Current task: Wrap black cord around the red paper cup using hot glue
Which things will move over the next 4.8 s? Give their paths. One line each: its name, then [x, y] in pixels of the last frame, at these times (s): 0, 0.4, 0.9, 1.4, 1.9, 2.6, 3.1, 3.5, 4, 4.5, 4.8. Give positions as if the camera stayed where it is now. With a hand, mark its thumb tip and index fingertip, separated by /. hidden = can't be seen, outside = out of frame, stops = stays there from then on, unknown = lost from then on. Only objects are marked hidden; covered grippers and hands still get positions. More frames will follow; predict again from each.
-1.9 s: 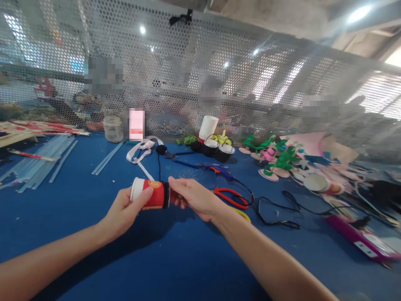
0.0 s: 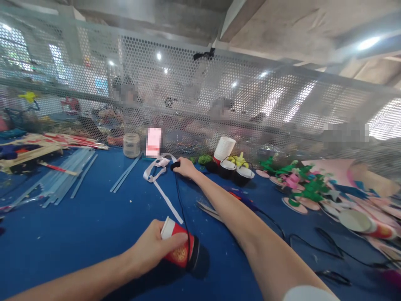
red paper cup: [180, 246] [183, 256] [185, 261] [187, 264] [193, 263] [181, 232] [179, 229] [184, 237] [186, 242] [178, 229] [178, 229]
black cord ball: [175, 166] [180, 177] [177, 163] [175, 158] stops
blue hot glue gun: [241, 197] [241, 197] [241, 197] [241, 197] [241, 197] [241, 191] [240, 214] [235, 217] [216, 230] [229, 234] [228, 242]
left hand: [193, 235]/[183, 250] [195, 247]/[193, 259] [199, 252]/[194, 264] [199, 250]/[191, 261] [204, 254]/[193, 263] [188, 224]/[183, 232] [187, 224]/[179, 227] [194, 232]/[185, 239] [201, 242]/[194, 245] [188, 221]/[179, 229] [189, 221]/[181, 230]
right hand: [174, 162]/[174, 160] [178, 167]/[172, 179] [193, 162]/[187, 170] [188, 205]/[176, 217] [208, 200]/[190, 215] [244, 195]/[247, 192] [235, 226]/[232, 230] [228, 231]/[215, 223] [213, 245]/[199, 235] [226, 249]/[225, 252] [226, 255]/[230, 263]

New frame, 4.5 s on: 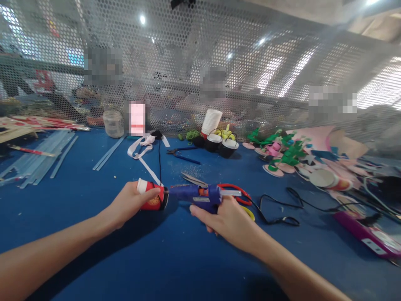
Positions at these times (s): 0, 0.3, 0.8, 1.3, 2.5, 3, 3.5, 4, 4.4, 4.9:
blue hot glue gun: [198, 195] [197, 201] [195, 209] [195, 211] [198, 205] [199, 201] [199, 199] [200, 196] [199, 197] [199, 201]
right hand: [193, 207]/[193, 210] [193, 211]/[197, 217] [194, 214]/[202, 224] [195, 215]/[203, 227] [197, 213]/[201, 221] [196, 209]/[195, 215] [197, 208]/[198, 216] [198, 207]/[204, 217] [197, 208]/[202, 218] [197, 210]/[199, 218]

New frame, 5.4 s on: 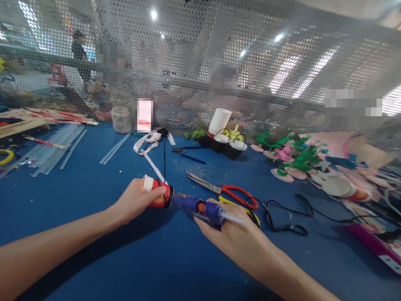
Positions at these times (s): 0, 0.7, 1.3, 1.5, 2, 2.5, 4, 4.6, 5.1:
blue hot glue gun: [201, 208] [202, 205] [203, 194] [200, 192] [201, 191] [203, 202] [215, 176] [225, 157] [210, 148]
left hand: [166, 187]/[156, 196] [167, 188]/[157, 198] [168, 193]/[162, 201] [168, 194]/[163, 200] [168, 193]/[162, 202] [168, 191]/[160, 201] [167, 188]/[161, 193] [169, 193]/[161, 200] [168, 192]/[163, 198]
right hand: [201, 215]/[208, 226] [201, 212]/[204, 221] [202, 204]/[203, 211] [199, 200]/[200, 209] [200, 201]/[203, 210] [202, 210]/[202, 217] [213, 188]/[217, 194] [221, 155]/[220, 158] [211, 150]/[214, 148]

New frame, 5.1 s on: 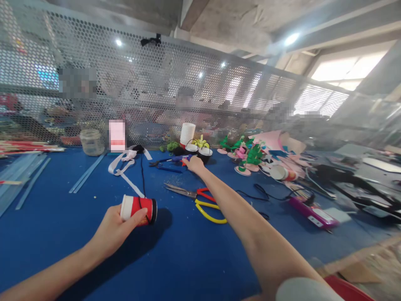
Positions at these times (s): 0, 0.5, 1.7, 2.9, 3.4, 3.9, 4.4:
red paper cup: [139, 210] [140, 212] [141, 213] [145, 221] [144, 220] [142, 217] [140, 218]
blue hot glue gun: [185, 161] [180, 164] [186, 170] stops
left hand: [147, 210]/[144, 218] [148, 212]/[145, 219] [151, 213]/[145, 220] [152, 213]/[146, 221] [152, 216]/[146, 223] [151, 218]/[145, 223] [148, 209]/[146, 213]
right hand: [186, 163]/[188, 161] [177, 169]/[179, 165] [149, 187]/[152, 190] [158, 184]/[154, 183] [157, 190]/[152, 191] [153, 197]/[148, 198] [150, 200]/[147, 202]

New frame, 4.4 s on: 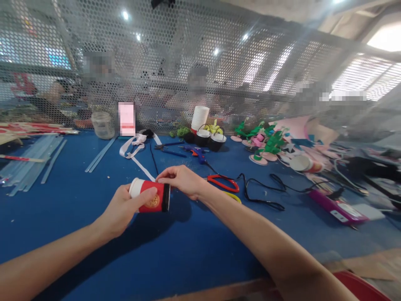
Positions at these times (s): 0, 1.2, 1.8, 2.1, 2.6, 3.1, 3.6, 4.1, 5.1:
red paper cup: [150, 196] [154, 191] [156, 198] [153, 205] [153, 201] [150, 194] stops
blue hot glue gun: [197, 154] [197, 154] [197, 154] [197, 154] [194, 151] [196, 156] [190, 178] [188, 186] [189, 193]
left hand: [157, 189]/[155, 193] [162, 196]/[162, 198] [163, 197]/[162, 205] [164, 198]/[159, 209] [160, 195]/[155, 208] [159, 191]/[149, 203] [155, 186]/[141, 198] [157, 186]/[144, 198] [155, 185]/[150, 198]
right hand: [158, 181]/[156, 183] [168, 180]/[173, 190] [173, 181]/[161, 181] [164, 194]/[147, 190] [191, 149]/[193, 147] [194, 167]/[197, 169] [185, 192]/[191, 197] [184, 198]/[187, 202] [187, 204]/[194, 211]

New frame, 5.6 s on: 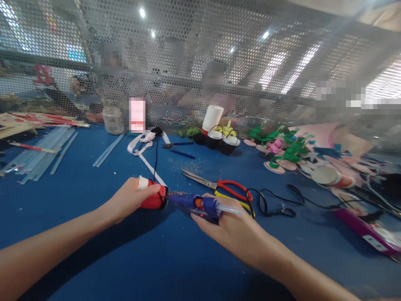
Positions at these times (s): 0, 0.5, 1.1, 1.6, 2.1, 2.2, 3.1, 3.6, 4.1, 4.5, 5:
blue hot glue gun: [197, 204] [199, 197] [200, 196] [198, 192] [200, 200] [200, 201] [198, 207] [198, 191] [212, 159] [208, 159] [191, 143]
left hand: [162, 185]/[152, 198] [164, 186]/[151, 201] [165, 188]/[150, 203] [164, 190]/[148, 203] [165, 188]/[150, 202] [165, 188]/[148, 201] [163, 186]/[150, 198] [164, 190]/[150, 204] [163, 190]/[150, 203] [162, 192]/[147, 204] [162, 194]/[145, 205]
right hand: [198, 213]/[201, 221] [198, 208]/[206, 217] [199, 205]/[201, 212] [196, 203]/[198, 209] [200, 209]/[205, 218] [200, 212]/[204, 219] [199, 215]/[200, 223] [196, 202]/[200, 211] [207, 164]/[210, 166] [205, 156]/[204, 163] [186, 147]/[186, 146]

